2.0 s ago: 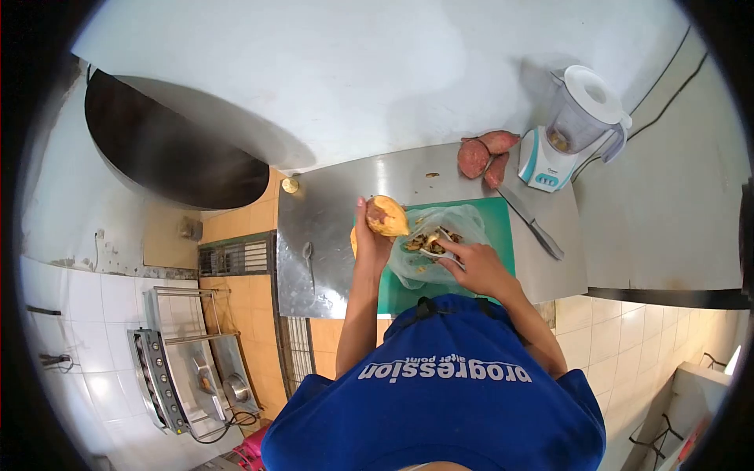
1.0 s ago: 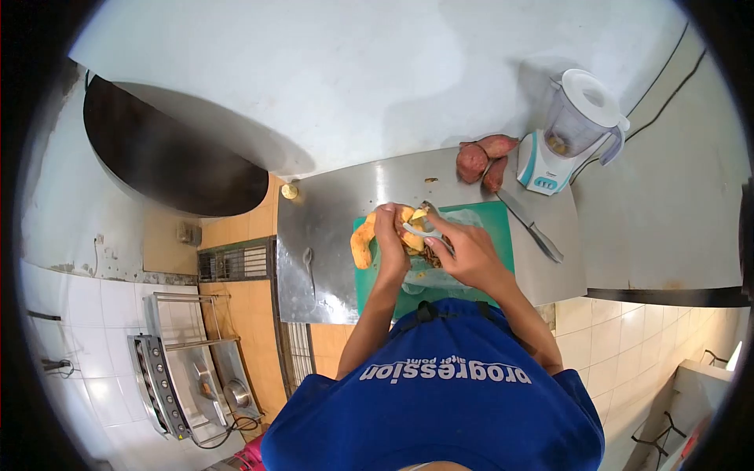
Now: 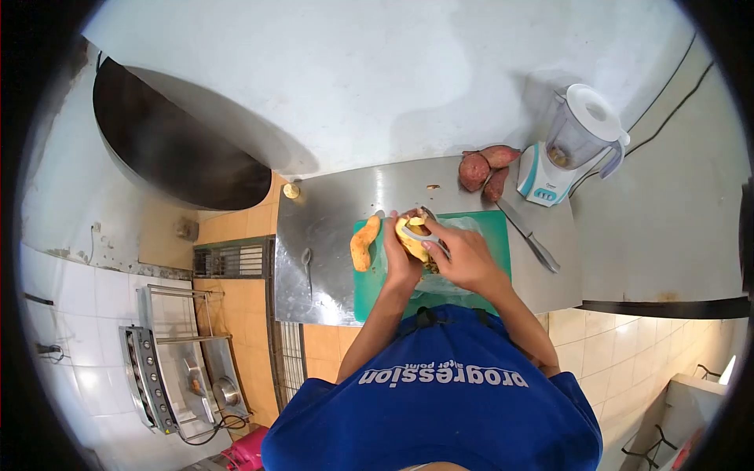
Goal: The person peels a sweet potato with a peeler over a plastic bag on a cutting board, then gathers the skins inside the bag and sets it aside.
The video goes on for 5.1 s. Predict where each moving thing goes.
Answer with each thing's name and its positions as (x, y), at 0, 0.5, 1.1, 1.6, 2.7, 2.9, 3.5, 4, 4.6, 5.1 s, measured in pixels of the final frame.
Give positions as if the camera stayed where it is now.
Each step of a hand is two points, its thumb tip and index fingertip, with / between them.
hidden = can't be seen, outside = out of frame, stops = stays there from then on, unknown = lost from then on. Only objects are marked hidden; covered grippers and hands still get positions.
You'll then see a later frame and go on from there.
partly peeled sweet potato: (411, 235) (406, 235) (390, 256) (397, 256) hidden hidden hidden hidden hidden hidden
white Y-shaped peeler: (422, 233) (423, 229) (452, 259) (444, 252) (494, 246) stops
clear plastic bag of peels: (438, 261) (438, 261) (438, 261) (438, 261) (405, 253) (406, 255) (405, 256) (425, 261) (421, 249) (418, 245)
left hand: (389, 210)/(413, 206) (387, 206)/(406, 204) (374, 231)/(388, 230) (387, 231)/(401, 232) (395, 249)/(392, 248) (406, 245)/(400, 240) (404, 260)/(397, 254) (407, 262)/(405, 254) (412, 272)/(412, 267) (419, 279)/(416, 271)
right hand: (428, 242)/(427, 219) (432, 240)/(435, 203) (454, 267)/(459, 257) (449, 259)/(453, 249) (430, 224)/(429, 217) (419, 236)/(421, 227) (431, 224)/(434, 223) (437, 264)/(433, 252) (417, 275)/(423, 268) (429, 272)/(433, 269)

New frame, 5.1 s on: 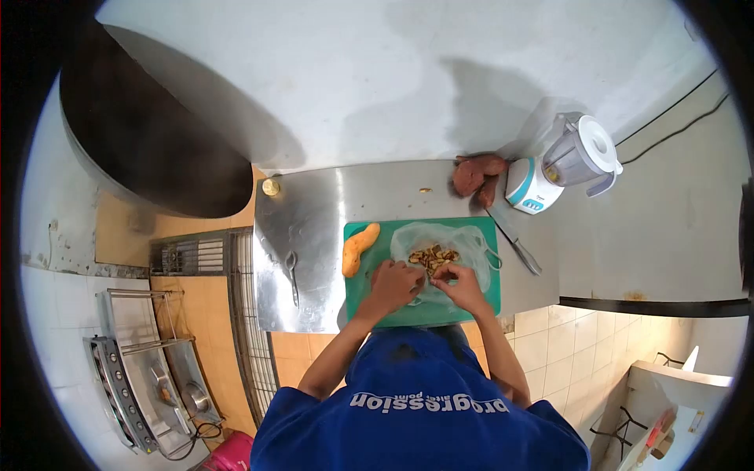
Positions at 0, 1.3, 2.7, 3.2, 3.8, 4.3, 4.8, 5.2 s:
left hand: (421, 285)/(417, 278) (419, 250)/(415, 246) (411, 256)/(410, 248) (392, 257)/(392, 244) (391, 258)/(391, 244) (396, 264)/(399, 258) (368, 248)/(378, 247) (391, 272)/(392, 250)
right hand: (432, 280)/(436, 276) (454, 253)/(452, 249) (474, 257)/(478, 245) (485, 256)/(485, 249) (490, 258)/(495, 251) (490, 253)/(511, 225) (491, 250)/(478, 244) (478, 263)/(480, 258)

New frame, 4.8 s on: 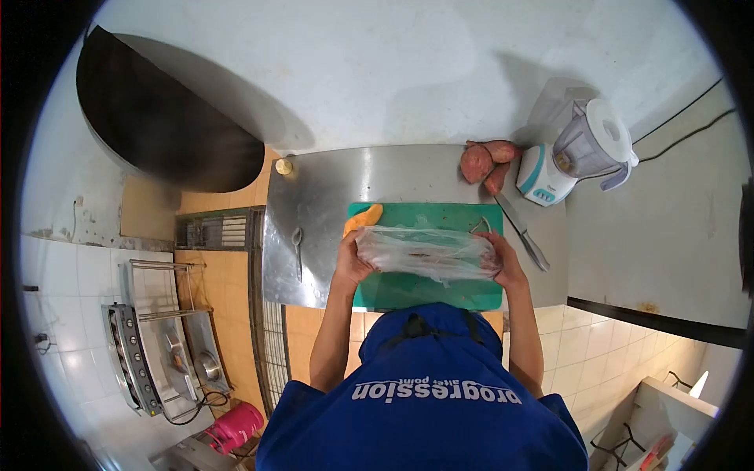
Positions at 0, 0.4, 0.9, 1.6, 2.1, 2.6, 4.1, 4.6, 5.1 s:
partly peeled sweet potato: hidden hidden hidden hidden hidden hidden (366, 280) (411, 240) (434, 244)
white Y-shaped peeler: (483, 225) (483, 225) (483, 225) (483, 225) (483, 225) (483, 225) (499, 240) (498, 236) (502, 232)
left hand: (364, 227)/(376, 227) (386, 252)/(389, 231) (374, 224)/(379, 219) (387, 243)/(393, 233) (391, 244)/(391, 228) (382, 253)/(382, 227) (374, 274)/(365, 258) (385, 232)/(411, 216) (412, 232)/(425, 218)
right hand: (490, 238)/(478, 231) (476, 250)/(478, 245) (464, 269)/(467, 272) (474, 252)/(476, 239) (467, 259)/(474, 230) (479, 258)/(478, 232) (513, 258)/(520, 234) (497, 242)/(474, 215) (472, 244)/(463, 224)

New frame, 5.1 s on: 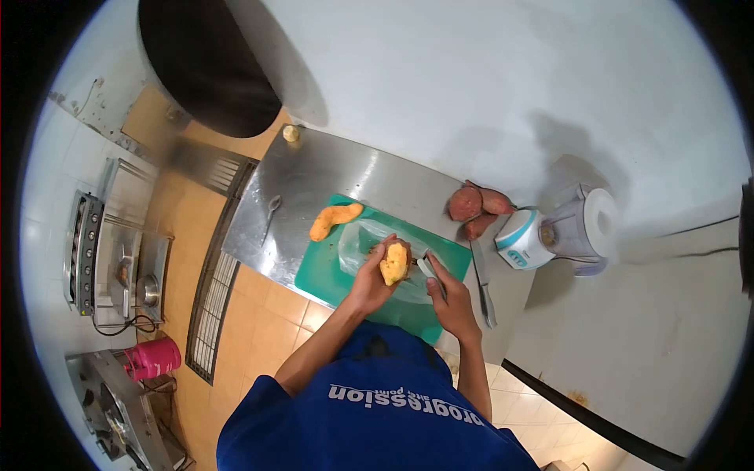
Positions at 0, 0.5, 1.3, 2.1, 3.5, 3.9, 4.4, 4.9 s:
partly peeled sweet potato: (395, 261) (384, 235) (334, 212) (361, 233) (354, 220) (364, 227) (368, 242) (361, 239)
white Y-shaped peeler: (430, 273) (395, 256) (386, 264) (380, 258) (378, 264) (379, 248) stops
left hand: (378, 242)/(396, 235) (368, 213)/(387, 209) (314, 193)/(338, 193) (351, 211)/(367, 205) (338, 200)/(349, 192) (353, 207)/(365, 199) (361, 213)/(374, 217) (357, 212)/(365, 217)
right hand: (429, 276)/(429, 254) (397, 260)/(401, 233) (381, 273)/(388, 250) (378, 264)/(384, 237) (377, 270)/(382, 247) (378, 254)/(383, 228) (385, 247)/(397, 222) (383, 248)/(392, 226)

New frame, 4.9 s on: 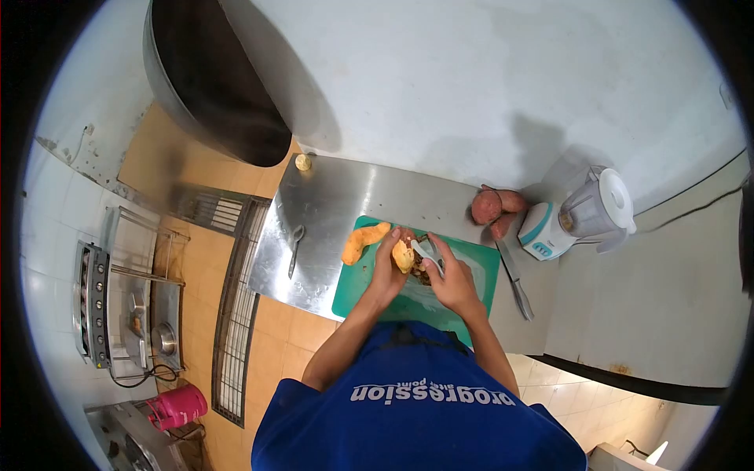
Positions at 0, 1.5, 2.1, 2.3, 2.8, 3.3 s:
partly peeled sweet potato: (403, 253) (411, 254) (408, 250) (405, 248) (404, 248) (393, 242)
white Y-shaped peeler: (425, 254) (426, 265) (424, 265) (423, 266) (424, 270) (439, 271)
left hand: (395, 227)/(403, 231) (402, 232)/(410, 236) (397, 228)/(411, 236) (392, 227)/(408, 232) (389, 227)/(404, 230) (377, 222)/(391, 224)
right hand: (428, 258)/(431, 235) (427, 269)/(431, 243) (427, 270)/(430, 245) (424, 271)/(427, 245) (425, 276)/(426, 253) (441, 275)/(443, 254)

